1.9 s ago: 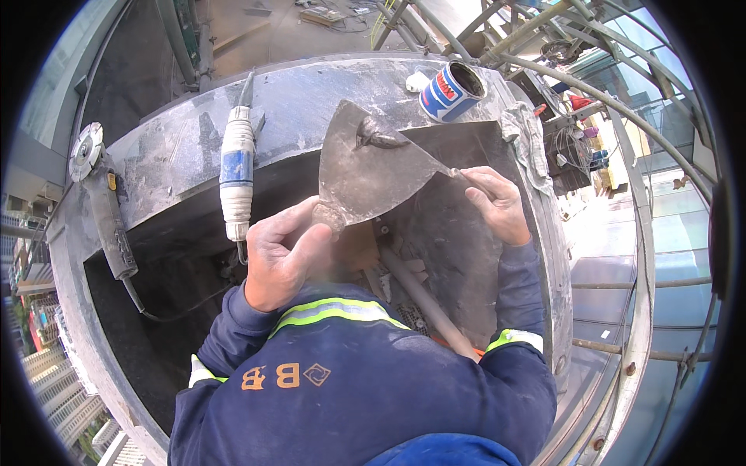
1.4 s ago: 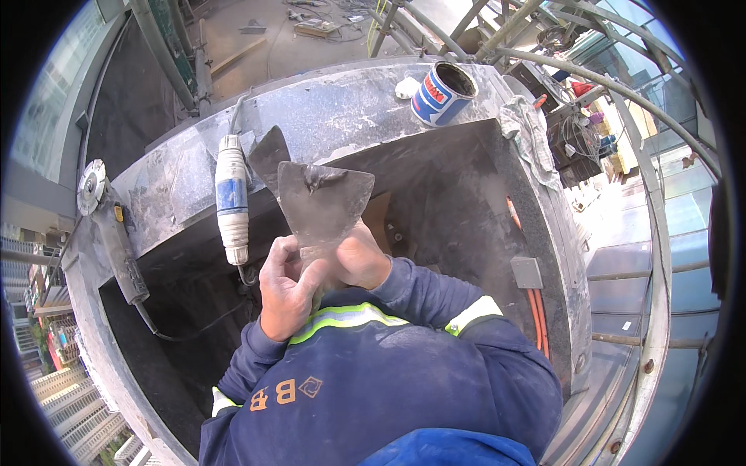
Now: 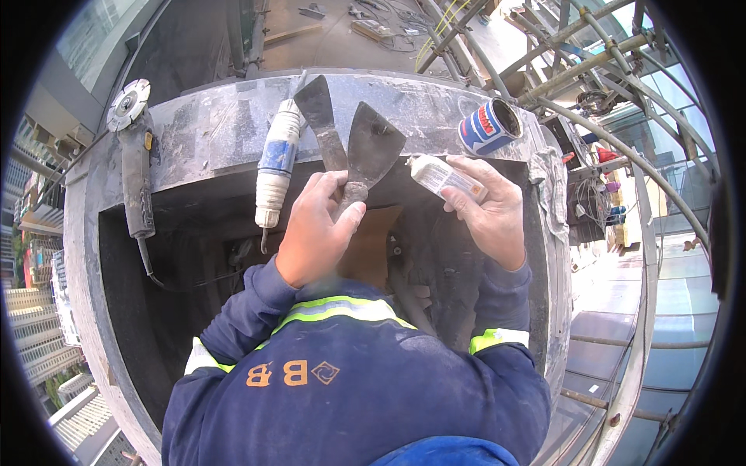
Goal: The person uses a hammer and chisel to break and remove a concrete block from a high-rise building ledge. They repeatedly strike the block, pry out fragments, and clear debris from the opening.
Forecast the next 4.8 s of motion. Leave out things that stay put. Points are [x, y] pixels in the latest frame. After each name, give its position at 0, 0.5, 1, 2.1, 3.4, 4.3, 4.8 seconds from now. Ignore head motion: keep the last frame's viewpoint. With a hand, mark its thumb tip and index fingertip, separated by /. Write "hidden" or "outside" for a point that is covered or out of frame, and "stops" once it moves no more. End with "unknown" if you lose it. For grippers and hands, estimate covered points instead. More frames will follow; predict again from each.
wide metal putty knife: [369, 155] [393, 171] [390, 168] [380, 171] [438, 412] outside outside
narrow metal putty knife: [323, 121] [353, 141] [347, 142] [335, 149] [421, 454] outside outside
small white squeeze bottle: [446, 178] [434, 183] [475, 191] [484, 136] hidden hidden hidden
left hand: [359, 209]/[350, 181] [382, 219]/[379, 200] [381, 214]/[379, 197] [375, 218]/[375, 201] [407, 423]/[420, 412] outside outside
right hand: [444, 189]/[448, 162] [437, 189]/[452, 172] [582, 287]/[592, 264] [502, 144]/[496, 142] [396, 463]/[397, 456] outside outside

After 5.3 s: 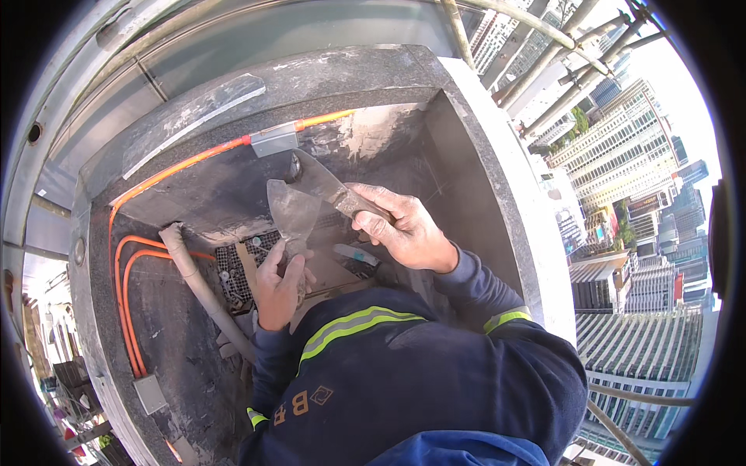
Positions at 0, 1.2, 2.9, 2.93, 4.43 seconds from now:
wide metal putty knife: [294, 217] [303, 195] [324, 217] [324, 219] [352, 213]
narrow metal putty knife: [330, 188] [403, 174] [351, 233] [353, 232] [378, 234]
left hand: [300, 259]/[297, 237] [282, 256]/[279, 227] [324, 270]/[312, 251] [325, 271]/[313, 251] [346, 269]/[336, 248]
right hand: [362, 217]/[346, 193] [433, 195]/[418, 171] [400, 245]/[376, 225] [401, 244]/[377, 223] [423, 240]/[400, 220]

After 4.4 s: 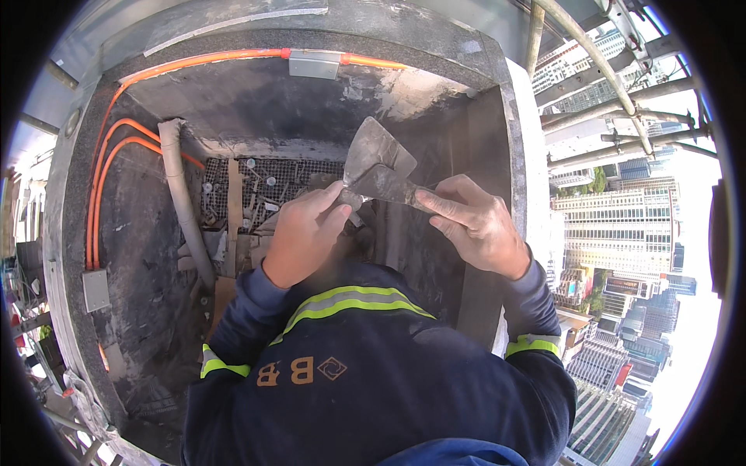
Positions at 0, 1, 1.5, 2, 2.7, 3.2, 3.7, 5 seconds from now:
wide metal putty knife: [373, 157] [477, 159] [468, 101] [484, 68] [460, 111] [464, 111] [471, 110] [500, 129]
narrow metal putty knife: [394, 188] [516, 146] [539, 123] [507, 115] [515, 109] [496, 124] [496, 112] [529, 129]
left hand: [345, 212]/[341, 188] [435, 176]/[445, 163] [448, 133]/[442, 112] [473, 102]/[467, 82] [447, 142]/[440, 124] [450, 141]/[442, 126] [452, 138]/[445, 124] [468, 134]/[475, 134]
right hand: [437, 212]/[424, 182] [538, 171]/[529, 146] [555, 157]/[541, 138] [527, 141]/[502, 140] [533, 136]/[530, 113] [516, 150]/[516, 122] [516, 147]/[513, 121] [546, 158]/[541, 135]

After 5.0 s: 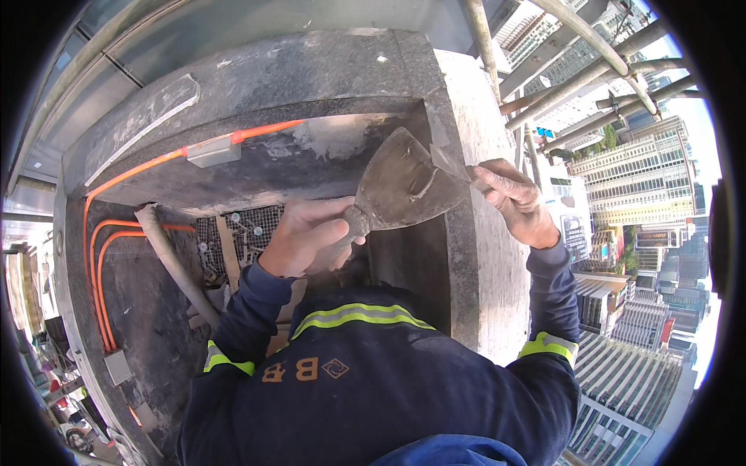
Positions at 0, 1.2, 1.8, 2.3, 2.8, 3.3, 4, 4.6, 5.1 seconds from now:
wide metal putty knife: [399, 189] [427, 186] [398, 164] [401, 169] [375, 177] [332, 186] [343, 186] [343, 189] [345, 193]
narrow metal putty knife: [455, 165] [494, 174] [492, 185] [454, 185] [482, 119] [454, 100] [452, 98] [451, 99] [451, 108]
left hand: [341, 222]/[366, 205] [377, 218]/[407, 212] [358, 202]/[360, 181] [361, 212]/[361, 186] [341, 218]/[337, 195] [310, 225]/[306, 207] [321, 224]/[318, 208] stops
right hand: [488, 201]/[474, 169] [494, 216]/[473, 195] [506, 219]/[514, 189] [490, 223]/[478, 189] [500, 138]/[497, 119] [476, 118]/[471, 99] [471, 113]/[466, 96] [474, 117]/[468, 98] [474, 126]/[469, 108]

